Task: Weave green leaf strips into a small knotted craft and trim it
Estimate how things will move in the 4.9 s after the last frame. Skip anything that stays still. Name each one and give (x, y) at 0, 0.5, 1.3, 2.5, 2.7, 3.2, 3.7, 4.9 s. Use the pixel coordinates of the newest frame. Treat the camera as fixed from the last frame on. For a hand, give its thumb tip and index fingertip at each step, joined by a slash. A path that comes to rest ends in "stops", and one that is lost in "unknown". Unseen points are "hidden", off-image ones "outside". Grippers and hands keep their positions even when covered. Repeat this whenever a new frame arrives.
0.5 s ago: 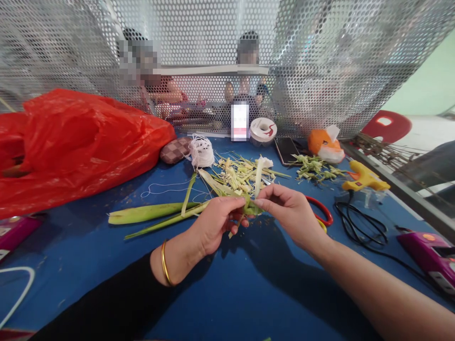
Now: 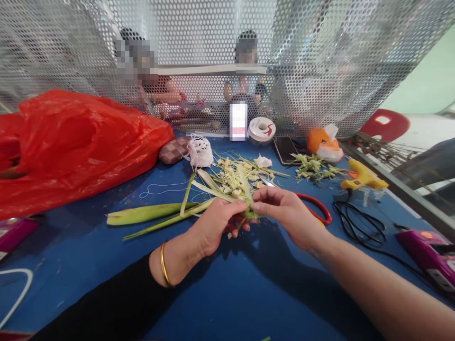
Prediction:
woven green leaf strip craft: (249, 209) (255, 215) (247, 208) (241, 202) (243, 203) (235, 198) stops
left hand: (249, 206)/(254, 215) (254, 215)/(257, 225) (254, 210)/(259, 215) (250, 199)/(257, 198) (252, 201)/(258, 200) (236, 191)/(241, 185) (238, 192)/(242, 190) (236, 189)/(242, 186)
right hand: (249, 207)/(255, 203) (252, 201)/(259, 209) (258, 191)/(265, 203) (249, 211)/(251, 208) (252, 210)/(251, 212) (242, 216)/(243, 219) (235, 241)/(226, 236) (253, 223)/(240, 221)

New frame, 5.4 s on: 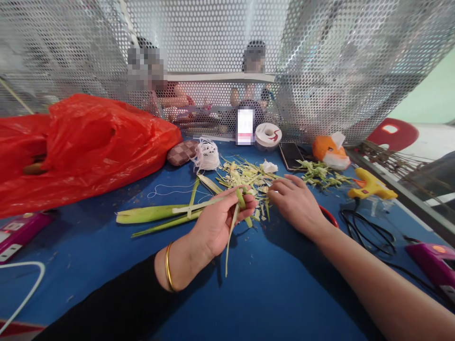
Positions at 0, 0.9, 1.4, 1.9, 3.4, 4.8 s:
woven green leaf strip craft: (241, 199) (244, 201) (249, 205) (254, 208) (250, 206) (256, 207)
left hand: (243, 191)/(248, 188) (248, 194)/(252, 190) (253, 199)/(259, 194) (261, 200)/(266, 198) (260, 205)/(254, 203) (255, 204)/(257, 198)
right hand: (272, 194)/(267, 198) (267, 209)/(264, 214) (267, 207)/(261, 205) (264, 213)/(266, 217) (245, 235)/(235, 228) (265, 204)/(268, 202)

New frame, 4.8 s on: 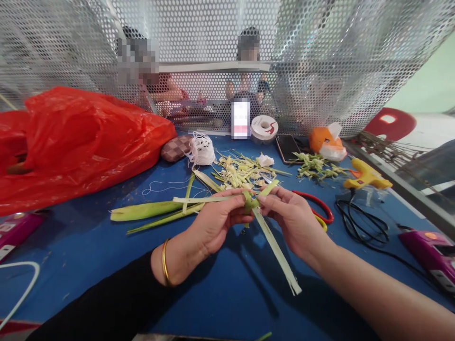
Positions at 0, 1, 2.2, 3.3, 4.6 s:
woven green leaf strip craft: (250, 201) (245, 199) (251, 203) (252, 205) (252, 210)
left hand: (249, 198)/(251, 192) (245, 196)/(248, 194) (256, 198)/(259, 198) (257, 207)/(259, 202) (258, 210)/(261, 206)
right hand: (258, 197)/(262, 195) (261, 204)/(249, 201) (257, 200)/(260, 206) (259, 200)/(258, 201) (258, 203)/(252, 201)

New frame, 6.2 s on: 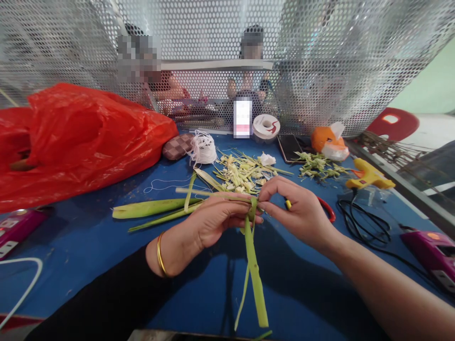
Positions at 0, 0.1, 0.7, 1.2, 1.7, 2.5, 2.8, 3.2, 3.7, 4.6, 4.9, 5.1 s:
woven green leaf strip craft: (252, 207) (252, 207) (252, 209) (253, 210) (250, 207) (246, 199) (245, 196) (247, 196) (250, 194) (247, 197) (245, 196) (244, 195)
left hand: (260, 213)/(263, 207) (259, 209)/(262, 204) (260, 210)/(263, 210) (261, 211)/(264, 209) (257, 208)/(258, 203) (252, 204)/(252, 198) (250, 196)/(249, 190) (248, 192)/(249, 185) (258, 195)/(256, 189) (254, 195)/(252, 191) (254, 194)/(249, 191) (251, 192)/(248, 187)
right hand: (263, 200)/(264, 206) (261, 200)/(266, 204) (260, 219)/(264, 216) (269, 219)/(277, 226) (277, 204)/(284, 216) (288, 165)/(293, 162) (260, 203)/(264, 208) (254, 206)/(255, 199) (263, 198)/(265, 196) (257, 202)/(259, 194) (260, 203)/(260, 204) (258, 207)/(251, 207)

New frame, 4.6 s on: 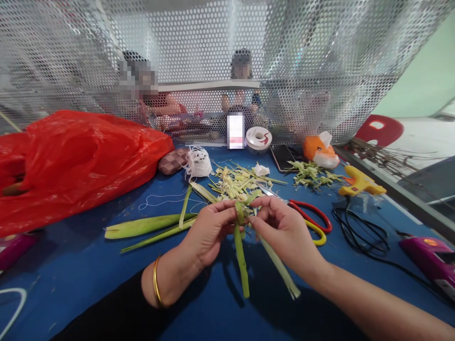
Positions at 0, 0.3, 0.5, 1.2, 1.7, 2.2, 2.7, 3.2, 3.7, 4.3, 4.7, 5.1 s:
woven green leaf strip craft: (241, 212) (238, 211) (237, 210) (234, 207) (243, 214) (243, 212) (241, 212) (247, 216) (249, 220) stops
left hand: (247, 210)/(246, 205) (246, 209)/(242, 205) (244, 207)/(241, 201) (242, 207)/(236, 204) (251, 211)/(247, 208) (247, 210)/(245, 205) (248, 209)/(245, 204) (258, 215)/(253, 212) (255, 219)/(256, 216) (255, 221)/(255, 217) (250, 220)/(253, 216) (250, 220)/(251, 216)
right hand: (251, 217)/(252, 208) (254, 218)/(254, 219) (251, 222)/(244, 222) (245, 226)/(240, 227) (257, 222)/(256, 227) (256, 213)/(258, 215) (254, 220)/(246, 221) (247, 214)/(252, 214) (252, 215)/(257, 211) (251, 215)/(254, 206) (269, 221)/(260, 213) (276, 216)/(272, 216)

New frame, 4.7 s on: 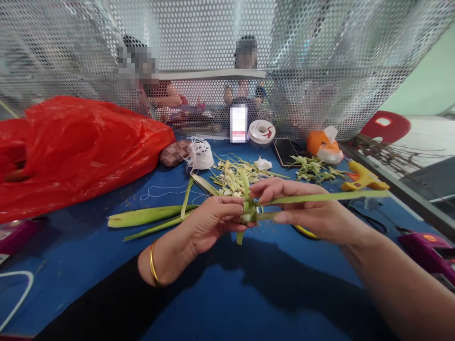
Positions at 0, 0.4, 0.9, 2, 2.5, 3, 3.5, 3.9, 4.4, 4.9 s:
woven green leaf strip craft: (249, 211) (250, 212) (250, 213) (252, 214) (252, 213) (255, 218) (256, 222) (256, 220) stops
left hand: (253, 212)/(255, 207) (253, 211)/(253, 207) (250, 213)/(250, 200) (250, 216)/(251, 199) (257, 214)/(249, 196) (260, 217)/(252, 199) (263, 220)/(255, 202) (261, 216)/(257, 201) stops
right hand: (273, 212)/(264, 204) (280, 207)/(275, 207) (279, 188)/(287, 203) (269, 208)/(277, 220) (268, 211)/(269, 211) (259, 208)/(268, 217) (254, 214)/(265, 219) (257, 214)/(262, 213) (251, 214)/(252, 217) (254, 215)/(249, 213)

